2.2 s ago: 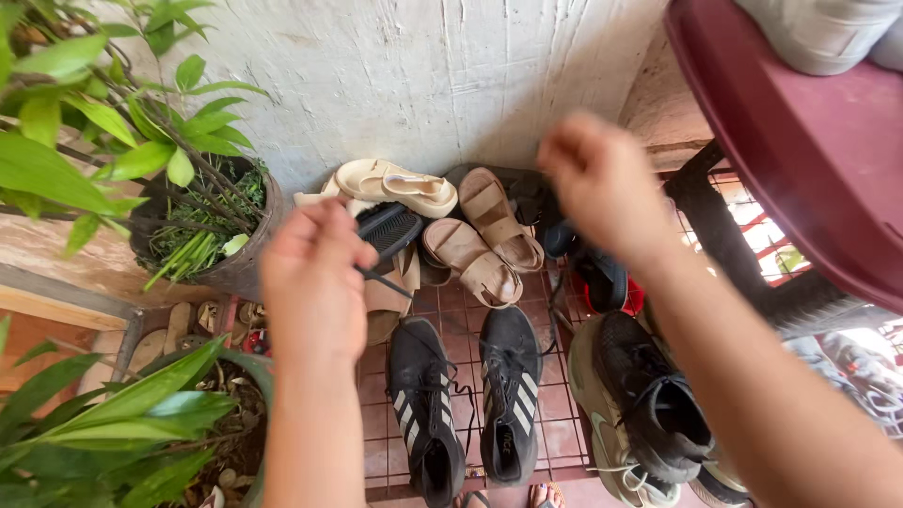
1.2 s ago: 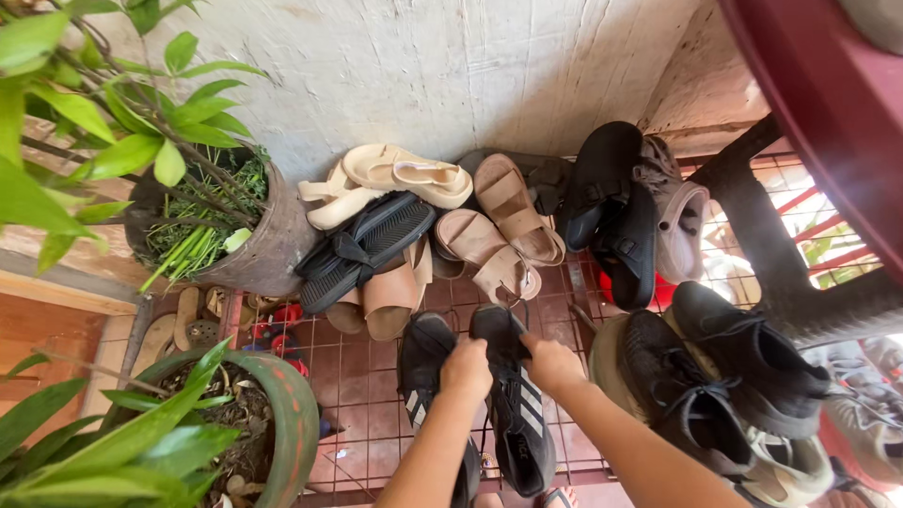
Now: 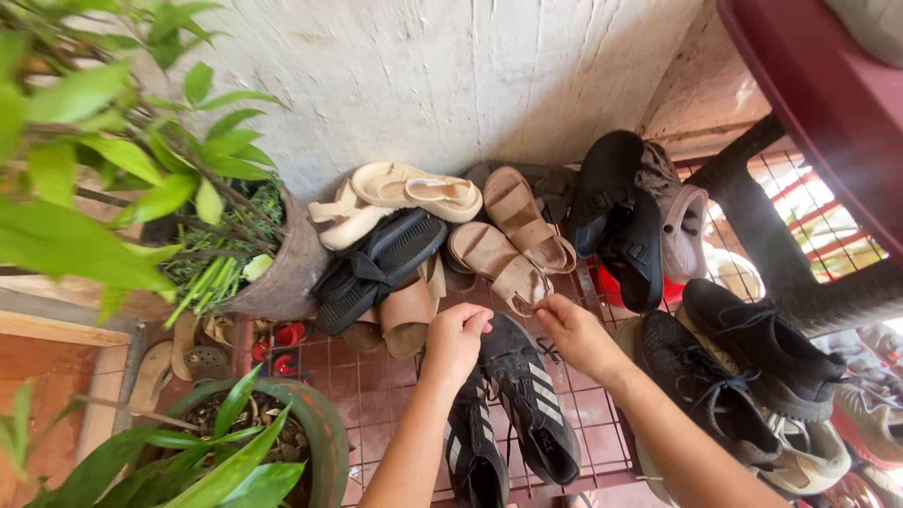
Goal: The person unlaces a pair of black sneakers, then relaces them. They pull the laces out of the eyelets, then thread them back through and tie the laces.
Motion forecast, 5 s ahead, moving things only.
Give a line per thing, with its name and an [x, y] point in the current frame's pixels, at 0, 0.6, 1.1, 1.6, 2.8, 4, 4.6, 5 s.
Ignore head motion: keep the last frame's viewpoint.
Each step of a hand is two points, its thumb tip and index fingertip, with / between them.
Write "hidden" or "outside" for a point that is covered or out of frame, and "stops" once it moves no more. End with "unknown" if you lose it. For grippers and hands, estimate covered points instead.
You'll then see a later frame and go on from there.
black sneaker with white stripes: [529, 398] [529, 398] [529, 398] [529, 398] [553, 397] [557, 411] [549, 411] [550, 412]
black shoelace: [515, 360] [538, 346] [558, 329] [547, 300] [527, 360] [548, 330] [536, 334] [535, 332]
left hand: [484, 317]/[487, 315] [502, 303]/[501, 279] [530, 340]/[527, 298] [560, 333]/[559, 315] [523, 355]/[531, 355] [548, 419]/[517, 389] [540, 404]/[506, 382] [535, 407]/[508, 381]
right hand: [537, 316]/[539, 310] [551, 313]/[540, 313] [558, 340]/[553, 349] [561, 221]/[558, 235] [510, 363]/[504, 355] [559, 385]/[557, 377] [533, 377]/[533, 373] [538, 378]/[530, 375]

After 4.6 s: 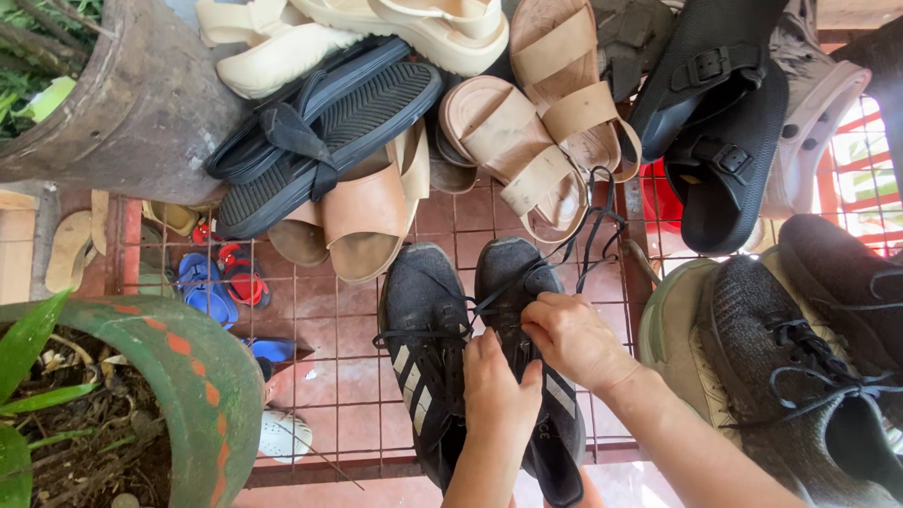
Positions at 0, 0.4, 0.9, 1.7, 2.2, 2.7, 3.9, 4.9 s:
black shoelace: [543, 265] [542, 262] [536, 261] [537, 262] [541, 263] [543, 267] [440, 325] [524, 309]
left hand: [530, 365]/[485, 327] [522, 368]/[488, 326] [524, 368]/[488, 324] [525, 365]/[495, 324] [525, 358]/[498, 324] [529, 352]/[502, 322] [124, 296]/[116, 300] [345, 323]/[337, 297]
right hand: [527, 328]/[528, 322] [534, 331]/[523, 325] [521, 323]/[521, 319] [523, 323]/[522, 317] [523, 314]/[532, 307] [528, 321]/[530, 318] [528, 347]/[580, 287] [545, 340]/[562, 298]

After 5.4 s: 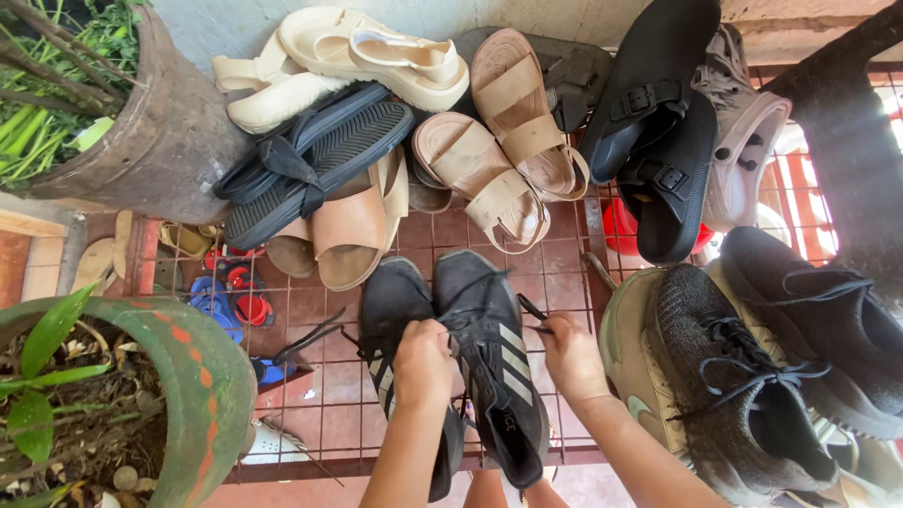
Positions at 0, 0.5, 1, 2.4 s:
black shoelace: [480, 313] [475, 323] [467, 327] [464, 318]
right hand: [544, 332]/[543, 325] [572, 301]/[551, 272] [487, 331]/[474, 328] [469, 309]/[478, 306]

